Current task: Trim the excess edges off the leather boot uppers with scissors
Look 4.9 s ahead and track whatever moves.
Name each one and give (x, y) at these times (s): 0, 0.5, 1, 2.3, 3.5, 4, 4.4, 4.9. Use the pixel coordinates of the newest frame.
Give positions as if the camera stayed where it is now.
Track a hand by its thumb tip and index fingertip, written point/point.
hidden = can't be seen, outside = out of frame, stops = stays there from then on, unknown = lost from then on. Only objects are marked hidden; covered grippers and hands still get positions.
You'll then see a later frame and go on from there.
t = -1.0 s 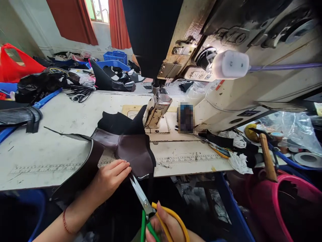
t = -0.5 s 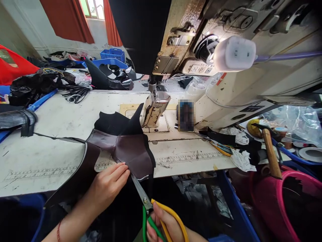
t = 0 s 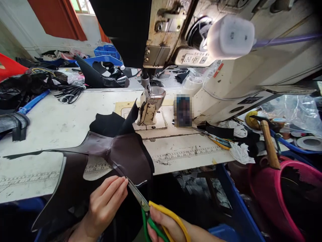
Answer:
scissors with green and yellow handles: (146, 207) (144, 201) (139, 192) (125, 206) (125, 197) (122, 195) (118, 193) (116, 192)
brown leather boot upper: (113, 145) (110, 147) (109, 147) (101, 160) (100, 160) (98, 158) (93, 158) (100, 160)
left hand: (122, 186)/(128, 181) (122, 186)/(127, 184) (120, 189)/(125, 190) (99, 193)/(102, 196) (99, 195)/(102, 198) (95, 195)/(97, 201) (85, 194)/(84, 187) (92, 184)/(93, 182)
right hand: (149, 203)/(153, 241) (146, 196)/(154, 229) (141, 187)/(149, 218) (123, 205)/(138, 236) (125, 189)/(134, 220) (121, 188)/(129, 217) (117, 188)/(129, 214) unknown

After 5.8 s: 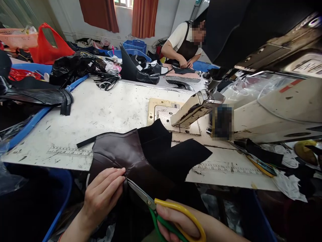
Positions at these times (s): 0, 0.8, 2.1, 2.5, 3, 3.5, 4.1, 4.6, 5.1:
scissors with green and yellow handles: (153, 204) (148, 207) (146, 208) (148, 208) hidden hidden (148, 196) (140, 191) (135, 186)
left hand: (119, 181)/(126, 178) (120, 180)/(125, 179) (118, 180)/(124, 179) (118, 179)/(124, 178) (117, 180)/(124, 180) (117, 179)/(125, 181) (114, 181)/(124, 180) (115, 181)/(124, 184) (114, 182)/(121, 188)
right hand: (153, 200)/(168, 239) (150, 206)/outside stops

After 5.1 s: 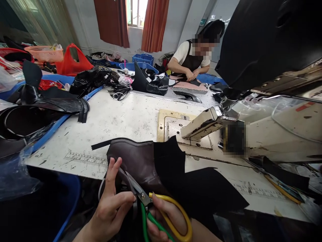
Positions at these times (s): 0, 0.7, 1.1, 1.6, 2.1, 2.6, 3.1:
scissors with green and yellow handles: (147, 200) (138, 191) (161, 218) (164, 199) (154, 188) (156, 183) (161, 168)
brown leather boot upper: (155, 173) (158, 175) (175, 188) (176, 178) (165, 169) (164, 165) (159, 157)
left hand: (127, 194)/(135, 201) (119, 180)/(116, 174) (138, 195)/(140, 196) (143, 194)/(148, 194) (139, 196)/(143, 197) (140, 199)/(144, 203) unknown
right hand: (152, 191)/(154, 234) (139, 185)/(140, 223) (164, 209)/outside (167, 197)/(169, 232) (155, 186)/(164, 218) (151, 176)/(172, 204) (162, 159)/(173, 192)

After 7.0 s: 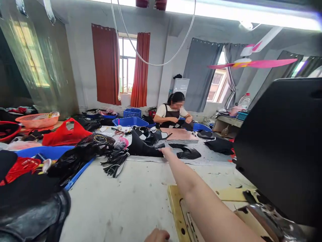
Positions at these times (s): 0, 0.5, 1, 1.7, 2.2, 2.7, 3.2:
right hand: (160, 142)/(161, 141) (184, 241)/(179, 218) unknown

